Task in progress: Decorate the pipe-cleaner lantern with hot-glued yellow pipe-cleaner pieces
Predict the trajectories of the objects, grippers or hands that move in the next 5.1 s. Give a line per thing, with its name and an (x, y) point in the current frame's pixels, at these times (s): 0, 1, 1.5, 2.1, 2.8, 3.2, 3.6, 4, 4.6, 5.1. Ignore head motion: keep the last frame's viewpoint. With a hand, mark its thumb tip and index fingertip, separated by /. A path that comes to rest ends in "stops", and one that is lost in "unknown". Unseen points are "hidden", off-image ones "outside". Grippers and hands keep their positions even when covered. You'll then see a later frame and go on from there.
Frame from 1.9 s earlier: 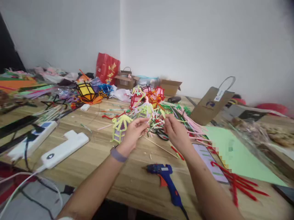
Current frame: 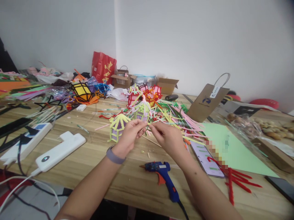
thin wooden stick: (154, 123) (134, 144) (157, 121) (143, 143) (143, 148) (144, 149) (145, 153) (150, 131) (158, 122) (159, 123)
yellow pipe cleaner: (186, 138) (154, 125) (189, 153) (153, 126) (151, 125) (150, 126) (149, 126) (160, 131) (153, 127) (154, 127)
left hand: (149, 121)/(144, 128) (151, 127)/(150, 123) (152, 123)/(149, 123) (151, 123)/(149, 124) (151, 122)/(148, 125) (154, 123)/(150, 127) (152, 122)/(148, 121) (148, 119)/(149, 126) (151, 124)/(152, 126) (152, 126)/(154, 128)
right hand: (151, 126)/(150, 131) (154, 124)/(154, 125) (152, 127)/(152, 129) (151, 128)/(150, 133) (150, 128)/(152, 132) (149, 128)/(150, 132) (147, 127)/(144, 129) (158, 129)/(154, 129) (154, 130)/(152, 130) (157, 126)/(155, 130)

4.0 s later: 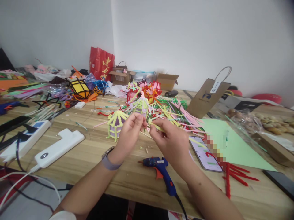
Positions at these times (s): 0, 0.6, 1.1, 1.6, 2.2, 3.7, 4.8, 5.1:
thin wooden stick: (146, 127) (154, 118) (155, 118) (160, 116) (166, 112) (174, 115) (169, 121) (174, 122)
yellow pipe cleaner: (156, 126) (149, 123) (150, 123) (192, 140) (148, 124) (148, 122) (148, 124) (189, 136)
left hand: (144, 115)/(146, 122) (147, 119)/(148, 121) (148, 121)/(150, 124) (145, 121)/(146, 134) (147, 125)/(144, 133) (150, 126)/(151, 126) (147, 125)/(149, 126) (146, 120)/(145, 132)

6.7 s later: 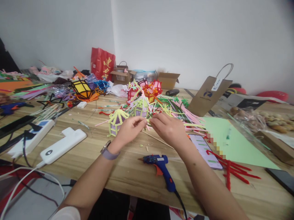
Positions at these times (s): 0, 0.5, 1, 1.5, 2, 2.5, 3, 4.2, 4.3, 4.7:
thin wooden stick: (185, 124) (181, 127) (177, 126) (155, 115) (147, 106) (151, 106) (158, 105) (158, 106) (157, 106) (163, 111)
yellow pipe cleaner: (188, 127) (168, 114) (165, 114) (176, 122) (172, 124) (171, 133) (157, 110) (177, 136) (149, 124) (148, 123)
left hand: (146, 121)/(147, 126) (145, 122)/(145, 130) (144, 131)/(144, 137) (146, 129)/(144, 134) (143, 126)/(141, 128) (142, 125)/(140, 128) (146, 128)/(147, 129) (144, 127)/(144, 128) (144, 127)/(147, 126) (145, 128)/(145, 130)
right hand: (152, 121)/(152, 122) (151, 123)/(150, 124) (149, 129)/(151, 130) (146, 127)/(147, 131) (146, 126)/(146, 127) (143, 127)/(141, 129) (145, 122)/(149, 130) (147, 128)/(144, 131) (147, 128)/(144, 132) (146, 122)/(148, 129)

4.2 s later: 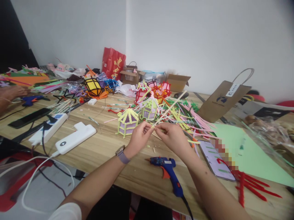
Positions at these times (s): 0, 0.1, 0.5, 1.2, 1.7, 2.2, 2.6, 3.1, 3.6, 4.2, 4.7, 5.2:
thin wooden stick: (170, 108) (169, 108) (175, 114) (168, 110) (167, 109) (177, 113) (184, 114) (169, 109) (163, 120) (192, 150) (169, 118) (167, 122)
yellow pipe cleaner: (188, 141) (159, 125) (158, 125) (194, 141) (191, 143) (157, 128) (158, 130) (186, 136) (187, 126) (155, 134) (183, 142) (186, 131)
left hand: (153, 128)/(153, 129) (154, 129)/(156, 127) (154, 129)/(154, 131) (155, 130)/(155, 131) (153, 129)/(152, 129) (155, 131)/(155, 126) (156, 128)/(160, 139) (150, 124)/(151, 129) (149, 132)/(150, 135) (153, 134)/(152, 141) (146, 124)/(150, 122) (152, 137)/(153, 139)
right hand: (157, 129)/(153, 132) (157, 129)/(153, 133) (156, 123)/(158, 130) (158, 129)/(155, 131) (157, 130)/(155, 134) (157, 122)/(163, 135) (161, 126)/(160, 132) (155, 127)/(151, 128) (159, 131)/(159, 134) (160, 136)/(157, 140) (153, 130)/(153, 133) (160, 133)/(158, 137)

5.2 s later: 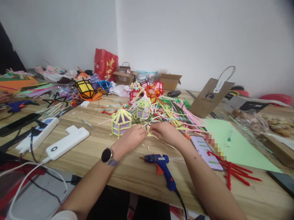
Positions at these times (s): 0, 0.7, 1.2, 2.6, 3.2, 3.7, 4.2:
yellow and lilac pipe-cleaner lantern: (121, 123) (121, 123) (122, 124) (130, 130) (131, 129) (129, 129) (131, 128)
thin wooden stick: (159, 120) (155, 106) (143, 111) (141, 103) stops
yellow pipe cleaner: (177, 128) (160, 138) (156, 125) (120, 110) (112, 112) stops
left hand: (145, 135)/(146, 137) (146, 127)/(145, 129) (119, 122)/(119, 121) (130, 128)/(131, 127) (130, 128)/(131, 130) (127, 124)/(130, 124) (129, 125)/(133, 127)
right hand: (153, 131)/(152, 135) (142, 123)/(145, 126) (134, 122)/(133, 120) (131, 124)/(132, 126) (132, 124)/(132, 126) (132, 125)/(132, 127) (132, 125)/(134, 129)

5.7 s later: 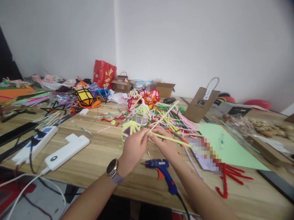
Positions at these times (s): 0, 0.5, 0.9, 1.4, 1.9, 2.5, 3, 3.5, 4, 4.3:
blue hot glue gun: (162, 169) (162, 169) (162, 169) (184, 165) (177, 137) (176, 140) stops
thin wooden stick: (163, 117) (168, 117) (155, 115) (152, 112) (155, 116) (156, 118) stops
yellow pipe cleaner: (172, 140) (191, 151) (178, 123) (173, 121) (174, 128) (176, 129) stops
left hand: (148, 134)/(152, 130) (159, 136)/(159, 139) (154, 132)/(155, 134) (151, 131)/(151, 129) (151, 134)/(151, 131) (151, 134)/(152, 133) stops
right hand: (151, 132)/(149, 136) (161, 135)/(161, 141) (161, 152)/(168, 160) (177, 170)/(178, 170) (167, 136)/(166, 143) (165, 141)/(166, 149) (165, 141)/(167, 150) (164, 140)/(170, 151) stops

